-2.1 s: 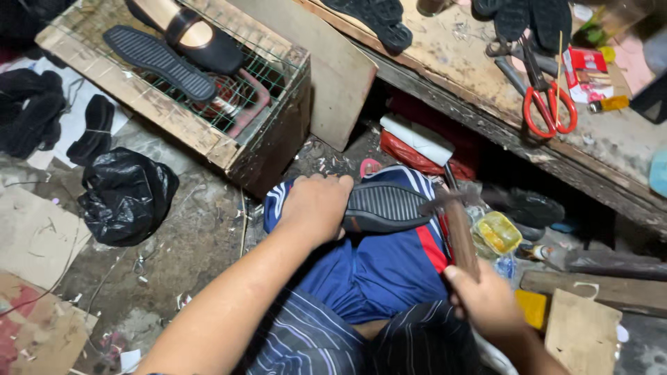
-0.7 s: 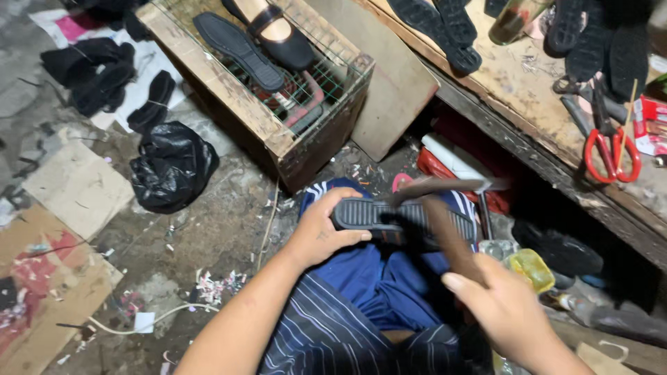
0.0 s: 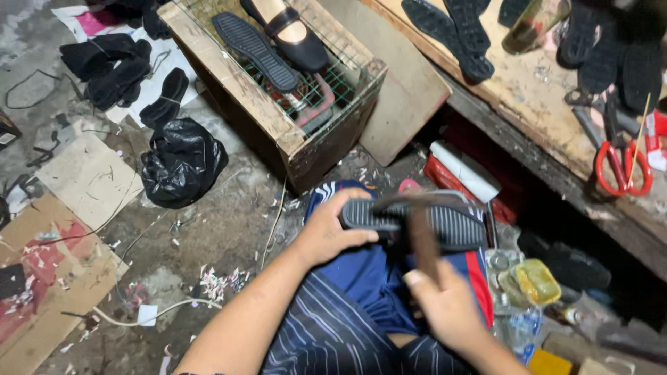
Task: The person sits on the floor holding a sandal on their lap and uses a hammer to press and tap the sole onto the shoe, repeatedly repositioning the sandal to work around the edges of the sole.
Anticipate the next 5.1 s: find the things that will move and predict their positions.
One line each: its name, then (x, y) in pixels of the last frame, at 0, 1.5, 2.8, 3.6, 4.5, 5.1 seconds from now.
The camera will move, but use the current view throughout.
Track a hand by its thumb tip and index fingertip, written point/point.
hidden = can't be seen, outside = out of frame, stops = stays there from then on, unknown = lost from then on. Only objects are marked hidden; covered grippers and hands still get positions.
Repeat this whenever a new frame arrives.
black strapped shoe on a last: (409, 222) (347, 257) (327, 235) (339, 260) (343, 261) (346, 261)
wooden-handled cobbler's hammer: (422, 237) (420, 242) (392, 266) (402, 277) (393, 266) (400, 267)
left hand: (373, 236)/(366, 199) (335, 188)/(329, 204) (315, 162)/(305, 176) (343, 196)/(337, 209) (349, 194)/(333, 211) (349, 195)/(333, 212)
right hand: (416, 278)/(425, 271) (422, 265)/(424, 223) (374, 258)/(370, 233) (380, 274)/(378, 247) (384, 270)/(376, 236) (381, 264)/(372, 234)

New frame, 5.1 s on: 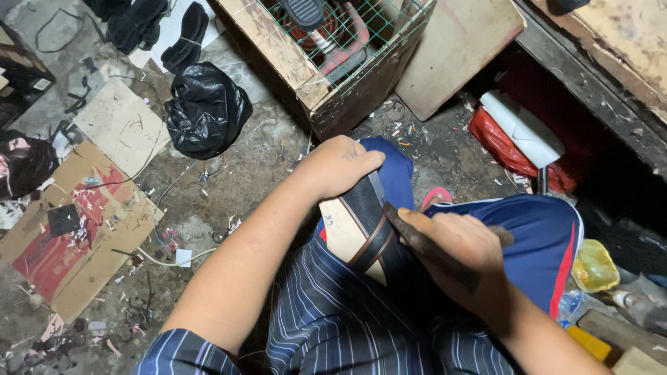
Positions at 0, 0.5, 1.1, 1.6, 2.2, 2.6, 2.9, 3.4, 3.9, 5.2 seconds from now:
black strapped shoe on a last: (370, 231) (368, 231) (372, 231) (375, 231) (376, 227) (385, 233) (386, 232) (376, 193) (407, 189) (400, 238)
wooden-handled cobbler's hammer: (430, 248) (451, 248) (472, 262) (415, 211) (438, 185) (458, 193) (443, 178) (494, 225) (537, 276) (458, 259)
left hand: (379, 158)/(359, 176) (376, 159)/(361, 176) (371, 144)/(366, 171) (374, 145)/(366, 165) (375, 143)/(373, 162) (392, 147)/(393, 166) (392, 152)/(391, 168) (393, 210)/(385, 152) (420, 227)/(438, 152) (394, 206)/(409, 185)
right hand: (409, 242)/(401, 208) (422, 252)/(420, 227) (436, 263)/(437, 232) (393, 213)/(399, 179) (410, 190)/(412, 159) (420, 201)/(419, 178) (413, 194)/(402, 174) (445, 224)/(444, 194) (469, 245)/(496, 206) (429, 241)/(435, 211)

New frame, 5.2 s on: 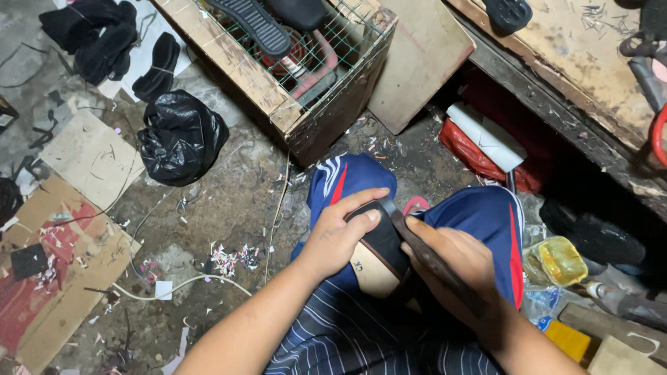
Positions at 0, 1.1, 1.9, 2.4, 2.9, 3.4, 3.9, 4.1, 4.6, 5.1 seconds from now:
black strapped shoe on a last: (381, 250) (392, 245) (404, 260) (418, 270) (408, 281) (393, 257) (400, 244) (345, 185) (333, 180) (326, 172)
wooden-handled cobbler's hammer: (438, 266) (469, 241) (531, 329) (575, 314) (555, 309) (472, 353) (509, 320) (470, 303) (436, 267) (411, 239)
left hand: (373, 219)/(386, 198) (413, 272)/(406, 207) (420, 282)/(445, 236) (425, 304)/(455, 223) (418, 308)/(443, 244) (364, 231)/(363, 198) (385, 251)/(410, 236) (326, 186)/(352, 176) (319, 180)/(337, 171) (314, 179)/(326, 166)
right hand: (409, 251)/(412, 221) (426, 248)/(452, 186) (467, 295)/(464, 266) (491, 311)/(492, 267) (485, 319)/(478, 292) (420, 342)/(429, 332) (454, 301)/(462, 272) (427, 288)/(430, 275) (400, 262)/(406, 254) (383, 234)/(392, 233)

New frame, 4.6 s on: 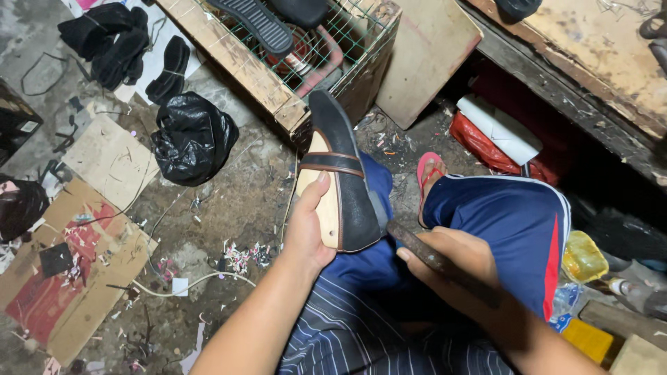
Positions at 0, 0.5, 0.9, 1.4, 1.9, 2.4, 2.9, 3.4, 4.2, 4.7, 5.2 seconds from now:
black strapped shoe on a last: (339, 177) (331, 169) (331, 169) (337, 171) (362, 169) (359, 167) (363, 170) (367, 163) (358, 164) (357, 159) (357, 165)
wooden-handled cobbler's hammer: (443, 264) (418, 235) (415, 230) (447, 239) (431, 203) (434, 211) (441, 219) (467, 241) (449, 244) (436, 268) (429, 212)
left hand: (325, 177)/(343, 167) (319, 176)/(331, 163) (318, 174)/(331, 161) (319, 173)/(341, 163) (348, 173)/(360, 161) (349, 172)/(360, 159) (352, 170)/(366, 161) (355, 156)/(375, 152) (345, 152)/(365, 149) (346, 157)/(365, 154) (343, 171)/(357, 160)
right hand: (407, 259)/(412, 250) (390, 230)/(399, 229) (385, 226)/(395, 226) (416, 237)/(420, 226) (407, 201)/(413, 198) (407, 198)/(413, 196) (411, 206)/(420, 206) (424, 235)/(446, 240) (407, 243)/(426, 240) (405, 248)/(426, 253) (403, 192)/(413, 189)

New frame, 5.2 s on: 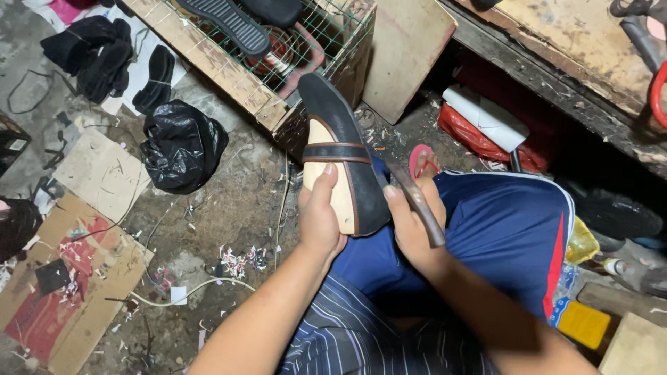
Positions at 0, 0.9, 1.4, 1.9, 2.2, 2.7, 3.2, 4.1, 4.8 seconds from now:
black strapped shoe on a last: (342, 161) (331, 195) (335, 191) (333, 187) (341, 188) (344, 181) (348, 185) (354, 184) (350, 196)
wooden-handled cobbler's hammer: (417, 203) (431, 257) (421, 256) (443, 272) (439, 253) (424, 259) (434, 239) (433, 219) (435, 204)
left hand: (328, 167)/(342, 157) (319, 133)/(305, 131) (331, 131)/(305, 125) (326, 128)/(317, 126) (352, 125)/(331, 111) (365, 117)/(340, 98) (369, 131)/(342, 109) (368, 129)/(340, 104) (355, 135)/(325, 110)
right hand: (390, 185)/(400, 181) (398, 254)/(413, 250) (384, 243)/(401, 240) (415, 271)/(429, 270) (404, 254)/(423, 252) (394, 263)/(402, 250) (403, 245)/(419, 240) (393, 228)/(411, 228) (399, 218)/(418, 220)

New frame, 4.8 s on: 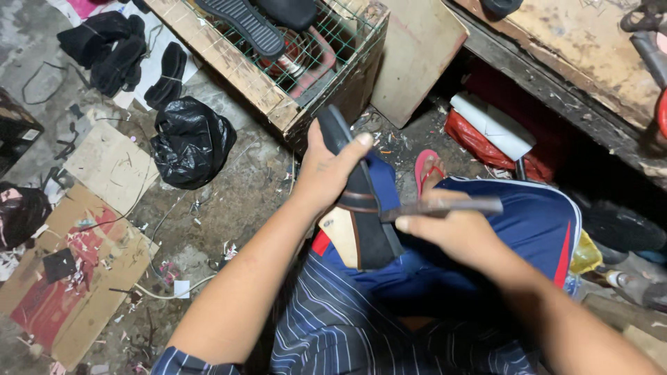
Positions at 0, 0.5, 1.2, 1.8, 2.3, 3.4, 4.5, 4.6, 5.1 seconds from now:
black strapped shoe on a last: (356, 198) (352, 209) (359, 210) (373, 223) (403, 240) (426, 230) (406, 201) stops
wooden-handled cobbler's hammer: (440, 208) (421, 236) (410, 218) (422, 185) (465, 190) hidden (474, 285) stops
left hand: (364, 138)/(335, 112) (354, 139)/(335, 134) (355, 135)/(332, 117) (359, 140)/(358, 128) (398, 195)/(400, 169) (467, 272)/(436, 193) (363, 209)/(344, 161) (362, 207)/(344, 160) (364, 199)/(349, 162)
right hand: (403, 221)/(422, 223) (385, 230)/(398, 231) (375, 204)/(384, 205) (388, 182)/(399, 175) (416, 189)/(429, 173) (457, 285)/(462, 227) (478, 221)/(480, 196) (478, 221)/(480, 194) (482, 222)/(481, 190)

